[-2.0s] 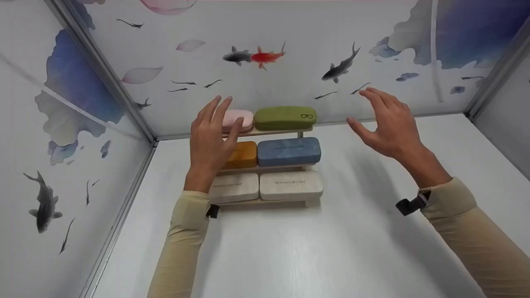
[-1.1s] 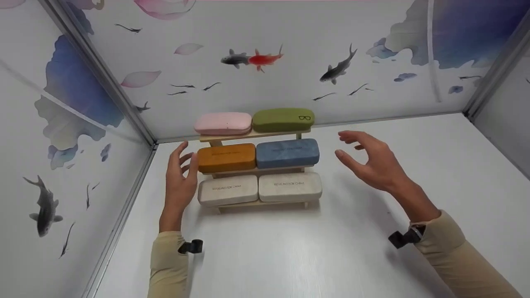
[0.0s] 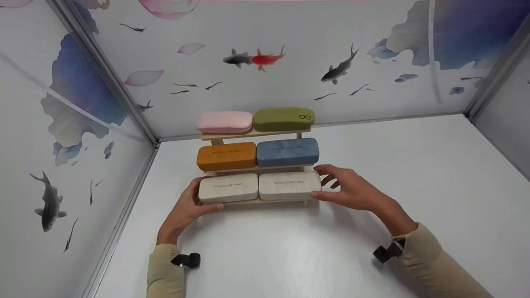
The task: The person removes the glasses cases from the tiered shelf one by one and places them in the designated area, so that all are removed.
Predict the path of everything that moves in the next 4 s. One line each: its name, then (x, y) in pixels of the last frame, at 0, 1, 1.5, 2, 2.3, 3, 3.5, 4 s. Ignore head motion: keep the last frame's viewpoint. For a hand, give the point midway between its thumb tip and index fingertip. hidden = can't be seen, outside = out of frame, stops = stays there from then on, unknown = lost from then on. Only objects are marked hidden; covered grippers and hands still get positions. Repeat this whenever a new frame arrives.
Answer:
cream glasses case: (290, 185) (290, 185) (292, 186) (301, 185) (306, 185) (323, 180) (338, 176) (348, 170)
right hand: (315, 182) (309, 186) (312, 185) (321, 182) (327, 181) (342, 177) (358, 174) (367, 169)

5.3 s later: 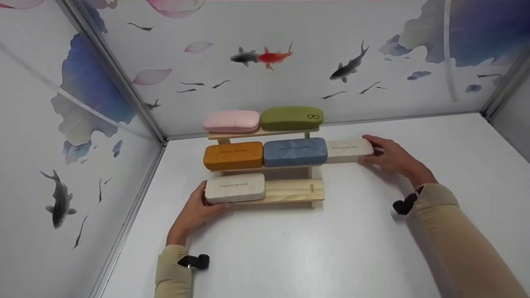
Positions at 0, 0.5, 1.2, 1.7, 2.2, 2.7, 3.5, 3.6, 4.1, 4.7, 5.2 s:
right hand: (364, 149) (365, 148) (368, 146) (342, 159) (317, 180) (294, 189) (271, 187) (268, 186) (261, 187) stops

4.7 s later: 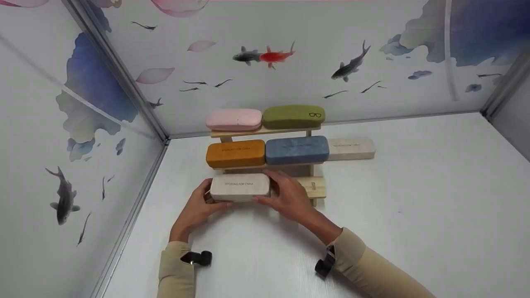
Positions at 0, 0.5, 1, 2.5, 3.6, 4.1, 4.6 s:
cream glasses case: (240, 187) (246, 188) (254, 192) (358, 169) (410, 147) (407, 146) (405, 146)
right hand: (261, 185) (265, 186) (275, 190) (377, 168) (429, 145) stops

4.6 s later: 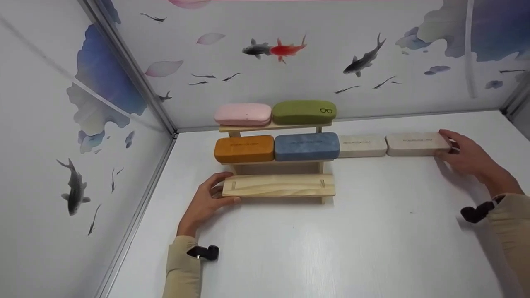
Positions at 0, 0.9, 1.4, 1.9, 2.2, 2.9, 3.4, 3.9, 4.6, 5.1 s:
blue glasses case: (307, 147) (307, 147) (307, 147) (307, 147) (307, 147) (307, 147) (313, 147) (319, 149) (328, 152) (343, 155)
right hand: (440, 142) (382, 136) (351, 136) (331, 142) (331, 145) (331, 146) (338, 148) (340, 147) (351, 153) (365, 159)

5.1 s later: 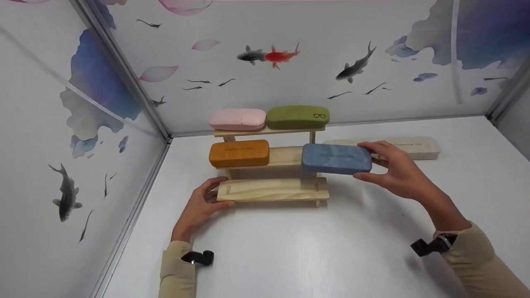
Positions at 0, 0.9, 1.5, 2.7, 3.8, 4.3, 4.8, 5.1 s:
blue glasses case: (336, 159) (366, 165) (359, 173) stops
right hand: (358, 163) (386, 168) (378, 174) (377, 171) (380, 158) (358, 156) (321, 162) (301, 158)

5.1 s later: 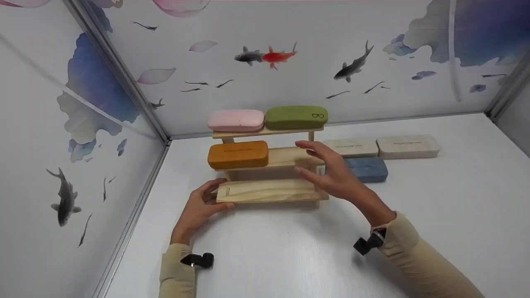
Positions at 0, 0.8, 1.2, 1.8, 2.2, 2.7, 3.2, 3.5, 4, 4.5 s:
orange glasses case: (238, 155) (238, 155) (238, 155) (237, 155) (239, 156) (241, 157) (243, 161) (252, 169) (277, 185) (319, 179)
right hand: (299, 159) (274, 156) (264, 157) (263, 154) (264, 155) (261, 157) (265, 162) (275, 169) (300, 182) (341, 178)

